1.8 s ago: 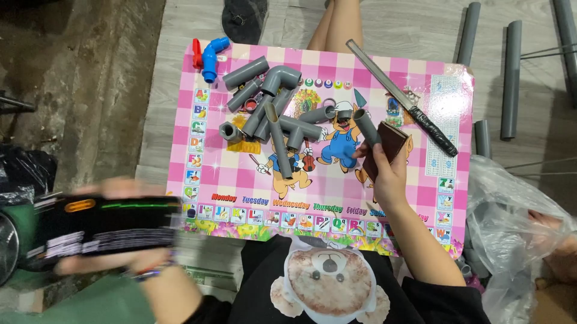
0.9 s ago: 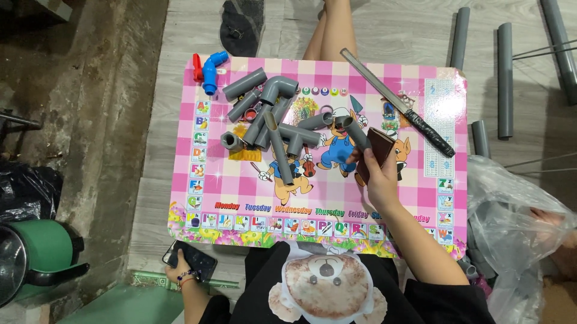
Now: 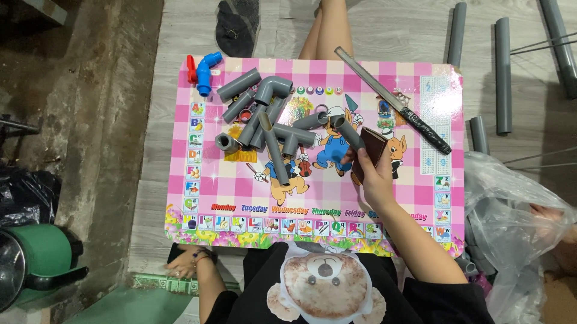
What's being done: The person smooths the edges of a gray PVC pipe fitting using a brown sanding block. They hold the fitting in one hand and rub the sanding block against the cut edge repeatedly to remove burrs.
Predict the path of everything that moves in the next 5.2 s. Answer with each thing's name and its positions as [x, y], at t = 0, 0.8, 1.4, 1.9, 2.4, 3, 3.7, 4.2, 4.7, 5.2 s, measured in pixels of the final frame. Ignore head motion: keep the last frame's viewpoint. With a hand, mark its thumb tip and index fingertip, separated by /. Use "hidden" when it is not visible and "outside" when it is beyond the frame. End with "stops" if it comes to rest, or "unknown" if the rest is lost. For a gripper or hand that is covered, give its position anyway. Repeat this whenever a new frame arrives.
short gray angle-cut PVC pipe: [349, 134] [328, 157] [313, 150] [313, 157] [315, 158] [312, 155] [140, 150] [161, 182] [184, 68] [201, 67]
brown sanding block: [369, 154] [353, 166] [349, 156] [337, 155] [336, 158] [338, 148] [493, 138] [482, 165] [456, 91] [407, 100]
left hand: [177, 248]/[165, 268] [317, 161]/[331, 155] [315, 159]/[314, 141] [318, 163]/[319, 144] [321, 165]/[321, 146] [317, 162]/[317, 145] [152, 158]/[143, 144] [152, 188]/[172, 192] [189, 74]/[186, 54] [204, 71]/[208, 73]
right hand: [361, 151]/[362, 137] [348, 169]/[346, 154] [345, 163]/[349, 142] [332, 168]/[334, 144] [334, 173]/[335, 149] [329, 161]/[330, 141] [480, 146]/[501, 130] [497, 167]/[465, 160] [449, 104]/[456, 85] [408, 111]/[410, 92]

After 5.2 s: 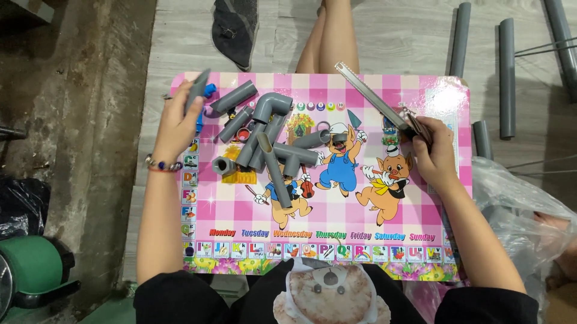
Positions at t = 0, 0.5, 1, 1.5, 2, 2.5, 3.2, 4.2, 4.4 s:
short gray angle-cut PVC pipe: [196, 92] [336, 195] [325, 202] [319, 204] [318, 208] hidden hidden hidden hidden
brown sanding block: [417, 127] [370, 198] [351, 186] [341, 189] [340, 189] [336, 195] stops
left hand: [200, 98]/[203, 97] [336, 206]/[339, 200] [332, 207]/[333, 198] [328, 207]/[331, 194] [332, 216]/[329, 194] [340, 217]/[337, 191] [328, 201]/[333, 184] stops
right hand: [417, 139]/[420, 119] [355, 191]/[367, 190] [352, 198]/[343, 199] [343, 212]/[332, 200] [340, 208]/[333, 202] [340, 215]/[331, 210] [366, 214]/[343, 205] [504, 130]/[479, 122] [476, 128]/[469, 108]

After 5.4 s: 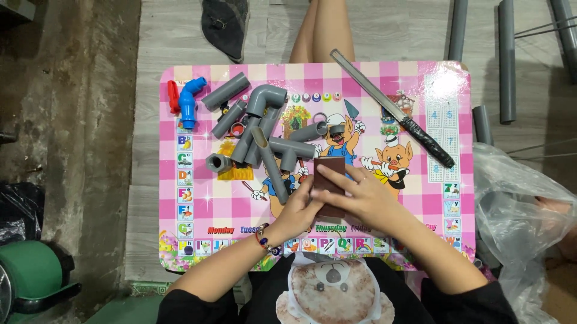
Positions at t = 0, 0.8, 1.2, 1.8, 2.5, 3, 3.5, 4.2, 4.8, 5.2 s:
brown sanding block: [329, 187] [340, 190] [339, 186] [344, 181] [341, 190] [342, 189] [341, 189] [354, 174] [344, 191] [354, 181]
left hand: [321, 191]/[327, 178] [312, 192]/[325, 183] [307, 189]/[322, 181] [307, 190]/[321, 179] [311, 195]/[324, 181] [309, 194]/[324, 181] [312, 194]/[327, 181] [317, 176]/[333, 180] stops
right hand: [331, 202]/[315, 195] [344, 209]/[327, 202] [344, 200]/[327, 191] [347, 205]/[334, 188] [341, 214]/[327, 199] [344, 214]/[331, 199] [344, 218]/[330, 204] [347, 189]/[337, 188] [340, 214]/[324, 214] [351, 181]/[337, 197]

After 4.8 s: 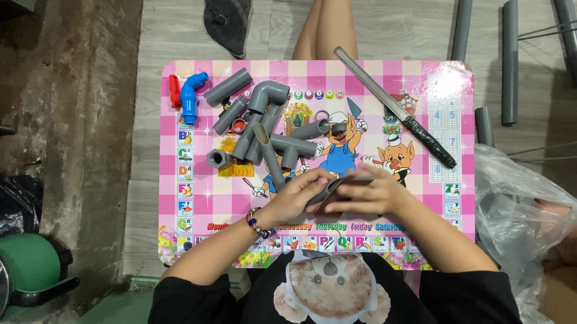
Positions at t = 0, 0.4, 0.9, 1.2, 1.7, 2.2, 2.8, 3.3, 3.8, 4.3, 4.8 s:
brown sanding block: [347, 190] [357, 180] [348, 184] [352, 182] [345, 190] [339, 193] [339, 194] [350, 186] [350, 183] [338, 195] [339, 197]
right hand: [342, 213]/[327, 212] [353, 181]/[340, 195] [346, 186]/[332, 203] [349, 182]/[335, 199] [343, 201]/[330, 212] [333, 208]/[321, 218] [333, 211]/[319, 218] [345, 202]/[334, 205] [344, 196]/[335, 200] [333, 218]/[320, 220] [333, 222]/[321, 220]

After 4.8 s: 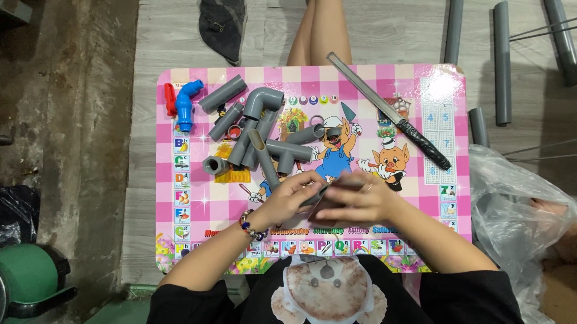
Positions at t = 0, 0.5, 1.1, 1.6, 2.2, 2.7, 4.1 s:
brown sanding block: [334, 198] [345, 186] [343, 188] [333, 205] [337, 199] [341, 196] [334, 207]
left hand: [316, 183]/[325, 190] [315, 187]/[322, 186] [308, 186]/[322, 185] [320, 190]/[329, 193] [320, 192]/[333, 193] [317, 194]/[328, 184] [321, 200]/[332, 189]
right hand: [330, 223]/[317, 221] [338, 197]/[327, 205] [334, 198]/[324, 208] [324, 213]/[313, 227] [330, 215]/[316, 221] [333, 213]/[321, 220] [326, 205]/[310, 229]

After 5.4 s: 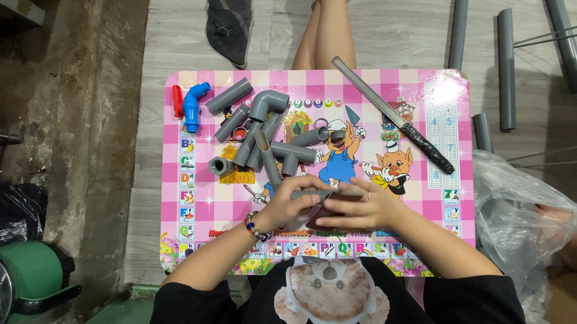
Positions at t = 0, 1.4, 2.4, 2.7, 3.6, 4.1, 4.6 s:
brown sanding block: [333, 207] [333, 204] [334, 201] [331, 200] [351, 190] [339, 198] [348, 191]
right hand: [330, 223]/[317, 228] [334, 221]/[315, 222] [334, 221]/[316, 218] [332, 226]/[314, 220] [345, 199]/[336, 200] [334, 212]/[322, 215] [343, 207]/[333, 202]

